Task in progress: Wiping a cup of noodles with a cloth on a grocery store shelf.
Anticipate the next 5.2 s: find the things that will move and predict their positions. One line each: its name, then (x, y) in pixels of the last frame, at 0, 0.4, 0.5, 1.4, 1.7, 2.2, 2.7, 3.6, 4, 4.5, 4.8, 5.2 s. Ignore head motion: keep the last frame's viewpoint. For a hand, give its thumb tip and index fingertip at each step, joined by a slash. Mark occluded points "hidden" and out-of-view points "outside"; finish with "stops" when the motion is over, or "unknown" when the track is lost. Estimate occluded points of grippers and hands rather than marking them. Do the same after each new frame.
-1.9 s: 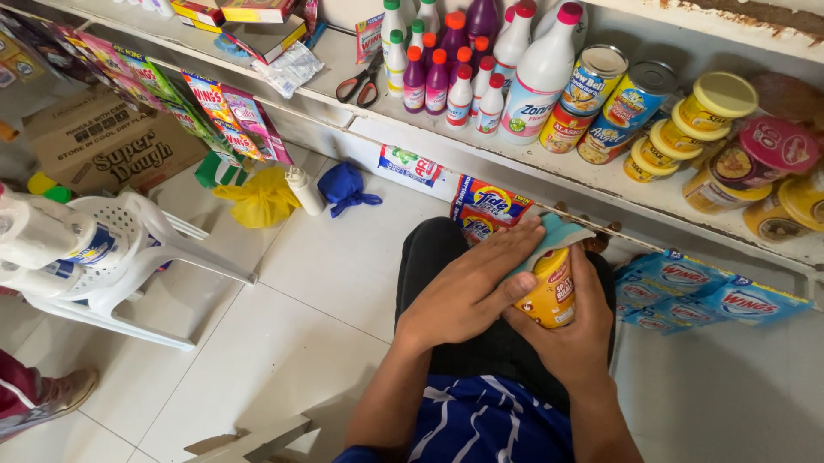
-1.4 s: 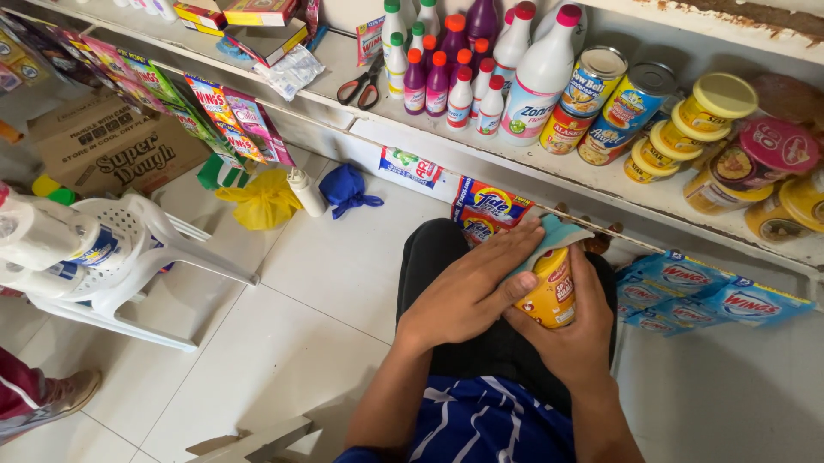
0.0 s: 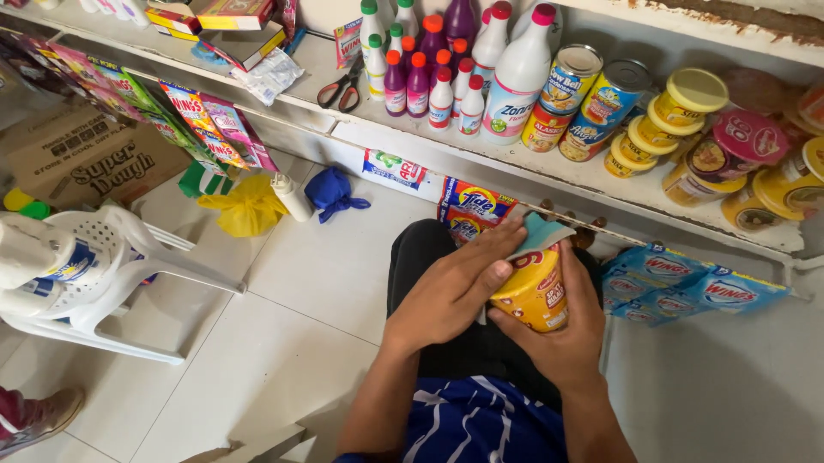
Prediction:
yellow Lucky Me noodle cup: (532, 288) (523, 274) (519, 269) (532, 230) (532, 239) (535, 246) (539, 247) (513, 253) (517, 260) (510, 253) (507, 250) (506, 247)
teal and gray cloth: (538, 235) (530, 219) (523, 216) (456, 233) (458, 240) (460, 235) (464, 239) (440, 227) (446, 230) (439, 228) stops
left hand: (507, 268)/(524, 237) (485, 249)/(512, 220) (478, 245)/(507, 215) (457, 282)/(482, 226) (462, 298)/(485, 223) (451, 292)/(484, 227) (463, 276)/(486, 238) (449, 276)/(469, 219) (449, 277)/(485, 241) (442, 267)/(475, 227) (440, 264)/(472, 225) (437, 260)/(465, 219)
right hand: (496, 311)/(563, 244) (487, 294)/(554, 227) (483, 296)/(556, 226) (513, 272)/(583, 193) (512, 283)/(573, 212) (514, 292)/(583, 219) (519, 290)/(580, 220) (505, 315)/(558, 221) (510, 315)/(564, 221) (493, 305)/(557, 218) (484, 305)/(560, 221) (479, 303)/(562, 222)

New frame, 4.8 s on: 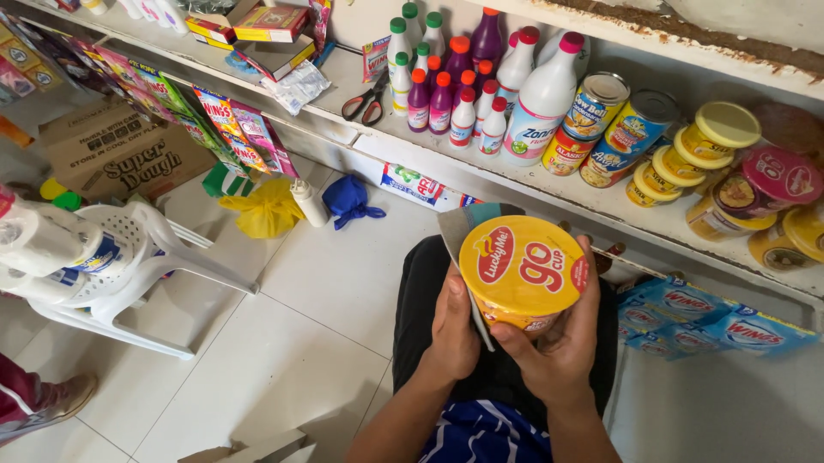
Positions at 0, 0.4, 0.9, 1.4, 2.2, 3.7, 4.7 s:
left hand: (455, 285)/(489, 246) (452, 280)/(482, 240) (454, 280)/(479, 232) (449, 276)/(475, 232) (451, 273)/(472, 226) stops
right hand: (497, 328)/(577, 248) (491, 325)/(580, 249) (492, 320)/(585, 251) (492, 319)/(582, 249) (494, 315)/(580, 245) stops

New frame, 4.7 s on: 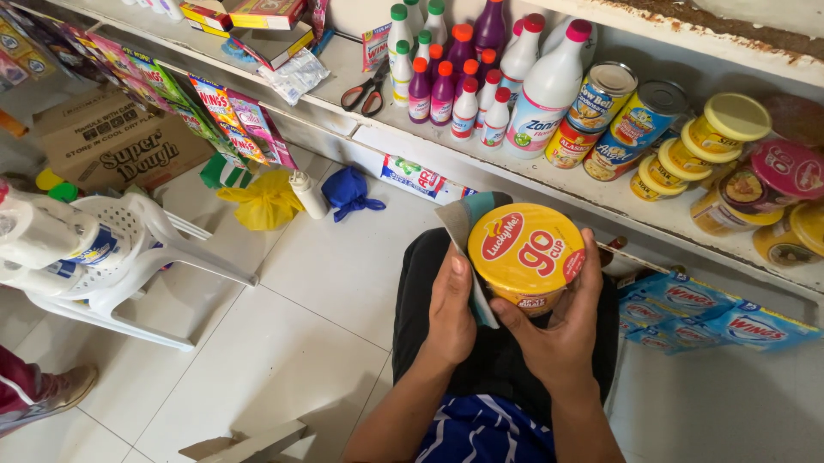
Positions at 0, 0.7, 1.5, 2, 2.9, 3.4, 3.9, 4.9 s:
yellow Lucky Me noodle cup: (525, 258) (532, 264) (531, 266) (535, 263) (536, 264) (537, 260) (543, 265) (558, 258)
teal and gray cloth: (460, 238) (470, 246) (471, 241) (475, 243) (473, 236) (480, 225) (487, 227) (524, 276)
left hand: (458, 262)/(478, 217) (466, 264)/(485, 218) (476, 260)/(496, 227) (469, 258)/(495, 225) (481, 274)/(499, 226) (502, 265)/(497, 216) (500, 264)/(503, 222) (529, 300)/(531, 249)
right hand: (497, 306)/(582, 238) (519, 305)/(573, 230) (517, 308)/(577, 233) (518, 305)/(583, 233) (533, 298)/(581, 235) (556, 279)/(582, 229) (560, 280)/(562, 241) (549, 292)/(580, 249)

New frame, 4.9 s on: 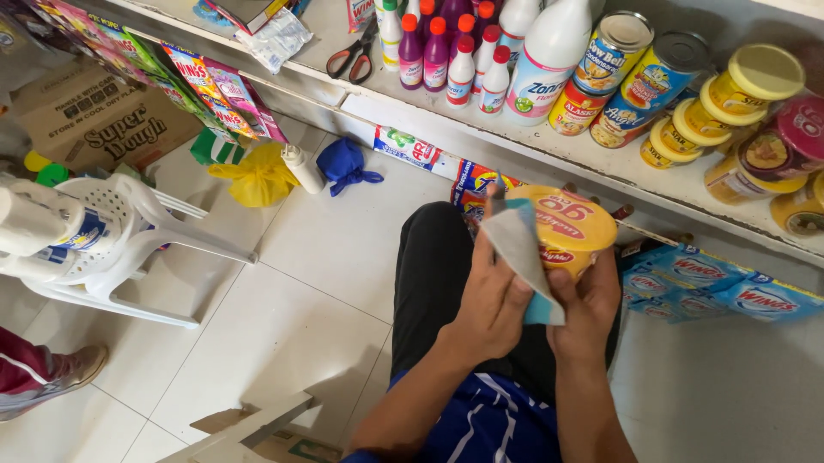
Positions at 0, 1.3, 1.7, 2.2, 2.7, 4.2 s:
yellow Lucky Me noodle cup: (559, 235) (559, 259) (556, 256) (554, 256) (560, 255) (581, 250)
teal and gray cloth: (521, 257) (482, 277) (481, 284) (494, 270) (517, 297) (535, 297)
left hand: (526, 283)/(529, 228) (494, 252)/(440, 232) (496, 255)/(475, 247) (482, 266)/(498, 215) (513, 293)/(520, 211) (528, 274)/(537, 210)
right hand: (549, 273)/(583, 224) (526, 310)/(616, 235) (523, 303)/(608, 231) (525, 307)/(596, 239) (561, 314)/(598, 249) (566, 296)/(619, 242)

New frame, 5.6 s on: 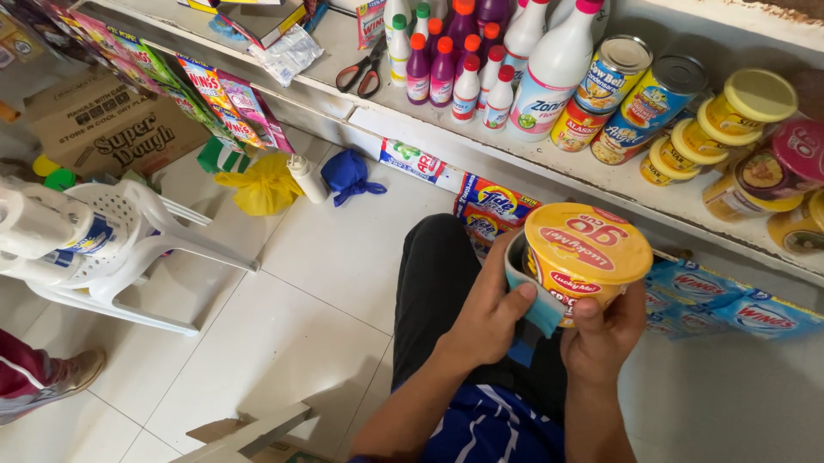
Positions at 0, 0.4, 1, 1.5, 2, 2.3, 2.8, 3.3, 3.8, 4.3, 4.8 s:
yellow Lucky Me noodle cup: (583, 261) (575, 264) (574, 263) (571, 259) (564, 251) stops
teal and gray cloth: (530, 293) (526, 296) (525, 296) (529, 292) (524, 286) (518, 283) (509, 270) (510, 275) (509, 276) (517, 285) (522, 283)
left hand: (536, 285)/(535, 229) (525, 294)/(528, 235) (524, 292)/(527, 237) (523, 274)/(532, 232) (527, 269)/(519, 211) (516, 269)/(508, 209) (514, 266)/(503, 207) (515, 269)/(503, 210) (518, 267)/(506, 213) (517, 274)/(509, 213) (520, 263)/(512, 210)
right hand: (586, 301)/(612, 251) (577, 299)/(605, 248) (572, 300)/(606, 246) (576, 302)/(597, 253) (554, 293)/(599, 240) (561, 296)/(599, 243) (565, 297)/(602, 246) (552, 295)/(597, 243) (564, 293)/(598, 241) (566, 294)/(595, 245) (561, 289)/(597, 240)

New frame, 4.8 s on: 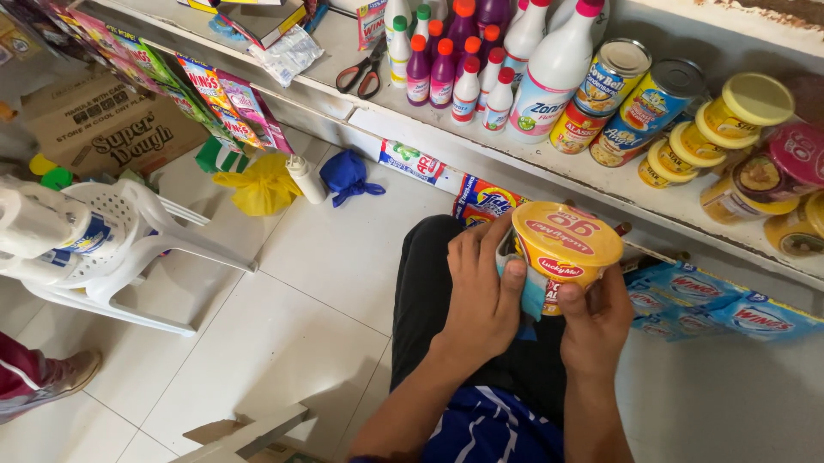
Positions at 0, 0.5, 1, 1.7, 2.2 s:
yellow Lucky Me noodle cup: (565, 256) (563, 257) (560, 255) (562, 250) (626, 279)
teal and gray cloth: (523, 283) (516, 281) (512, 281) (537, 279) (571, 267)
left hand: (521, 263)/(513, 210) (523, 269)/(505, 218) (507, 267)/(508, 222) (537, 269)/(513, 207) (549, 254)/(568, 232)
right hand: (561, 289)/(597, 240) (559, 295)/(596, 244) (547, 298)/(589, 247) (537, 303)/(588, 242) (669, 304)/(641, 265)

